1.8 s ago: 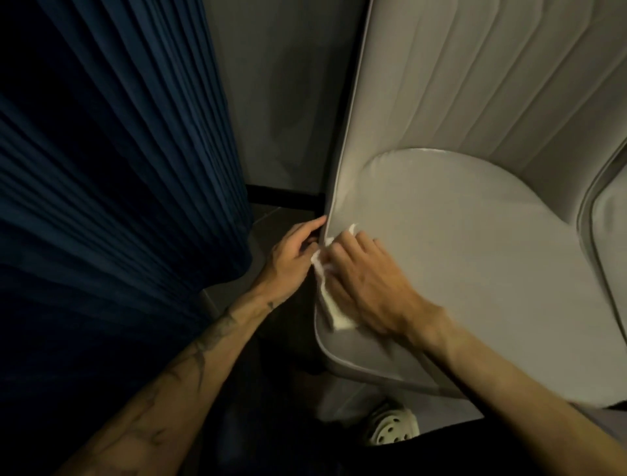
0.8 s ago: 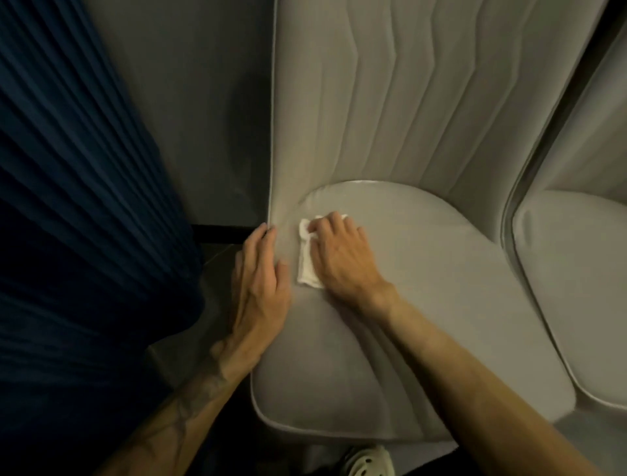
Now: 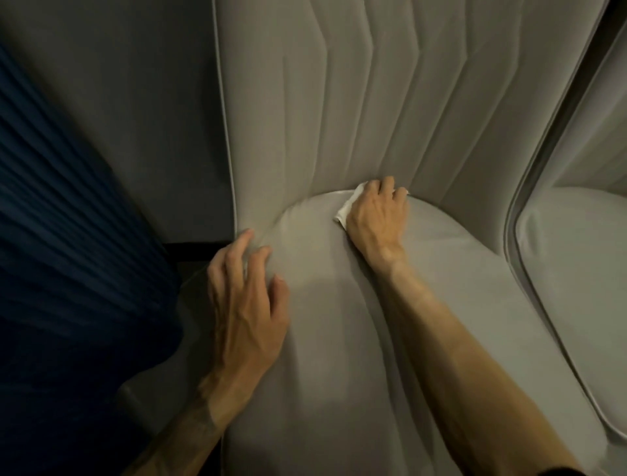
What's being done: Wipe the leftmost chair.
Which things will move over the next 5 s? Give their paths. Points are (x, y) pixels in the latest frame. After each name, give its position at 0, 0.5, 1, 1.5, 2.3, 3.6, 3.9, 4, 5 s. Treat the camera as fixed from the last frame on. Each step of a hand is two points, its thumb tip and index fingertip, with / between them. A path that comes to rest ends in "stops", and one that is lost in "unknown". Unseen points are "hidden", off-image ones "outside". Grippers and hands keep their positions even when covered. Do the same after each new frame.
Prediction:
white cloth: (353, 207) (310, 217) (308, 227) (307, 229) (293, 246) outside outside outside outside
left hand: (274, 282)/(267, 258) (275, 284)/(269, 258) (270, 288)/(266, 264) (270, 279)/(264, 258) (267, 270)/(256, 246) outside outside outside outside
right hand: (361, 200)/(368, 194) (317, 206)/(321, 203) (309, 210)/(308, 203) (308, 216)/(304, 206) (291, 227)/(285, 216) outside outside outside outside

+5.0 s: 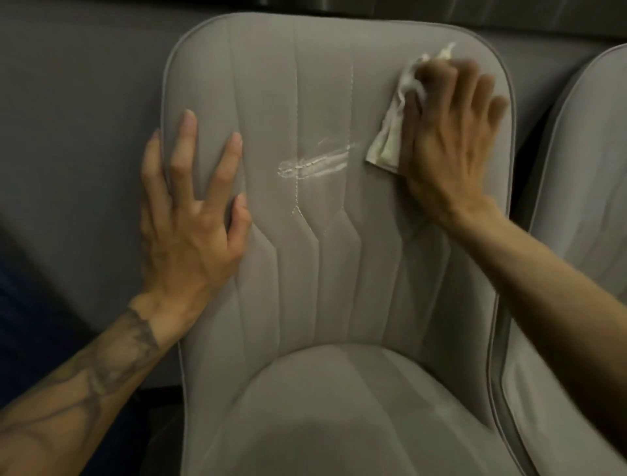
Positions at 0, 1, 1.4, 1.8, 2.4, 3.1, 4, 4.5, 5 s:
white cloth: (402, 113) (351, 241) (359, 215) (373, 223) (321, 257) (310, 154) (242, 225) (240, 230) (280, 173)
left hand: (229, 191)/(223, 136) (230, 242)/(226, 189) (228, 243)/(225, 192) (229, 247)/(224, 196) (230, 281)/(227, 232) (230, 280)/(227, 230) (221, 276)/(207, 230) (222, 279)/(196, 227) (218, 275)/(195, 227)
right hand: (413, 95)/(425, 77) (355, 234)/(361, 213) (367, 211)/(376, 189) (378, 221)/(385, 200) (326, 249)/(329, 227) (320, 146)/(326, 119) (241, 222)/(240, 195) (237, 220)/(236, 195) (284, 163)/(291, 142)

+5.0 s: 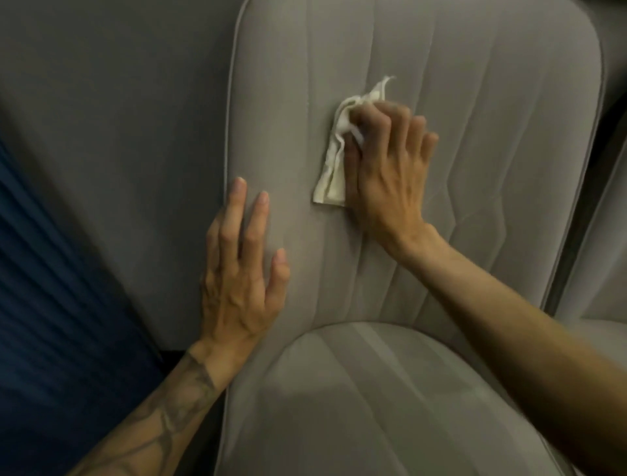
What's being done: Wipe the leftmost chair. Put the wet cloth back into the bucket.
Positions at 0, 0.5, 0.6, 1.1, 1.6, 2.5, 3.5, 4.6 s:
white cloth: (343, 145) (438, 139) (367, 225) (326, 291) (290, 359) outside hidden hidden
left hand: (275, 245)/(258, 194) (274, 245)/(255, 195) (274, 244)/(254, 194) (273, 241)/(254, 194) (270, 250)/(256, 201) outside unknown
right hand: (350, 134)/(358, 112) (456, 128)/(474, 108) (376, 219)/(388, 197) (333, 277)/(339, 263) (309, 346)/(308, 335) outside unknown

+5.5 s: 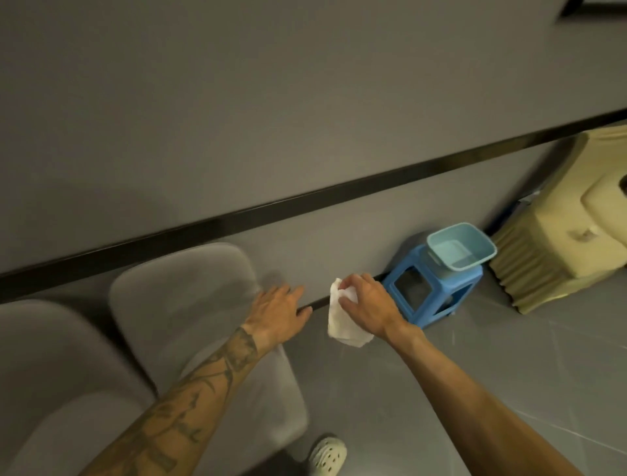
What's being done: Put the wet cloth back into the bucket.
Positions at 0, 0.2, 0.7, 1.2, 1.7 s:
white cloth: (346, 316) (410, 277) (495, 244) (506, 228) (469, 242)
left hand: (310, 306)/(301, 286) (375, 271)/(363, 256) (472, 237)/(453, 228) (484, 227)/(467, 223) (453, 245)/(439, 242)
right hand: (341, 298)/(342, 289) (406, 262)/(404, 255) (491, 234)/(485, 228) (502, 222)/(495, 217) (465, 237)/(457, 234)

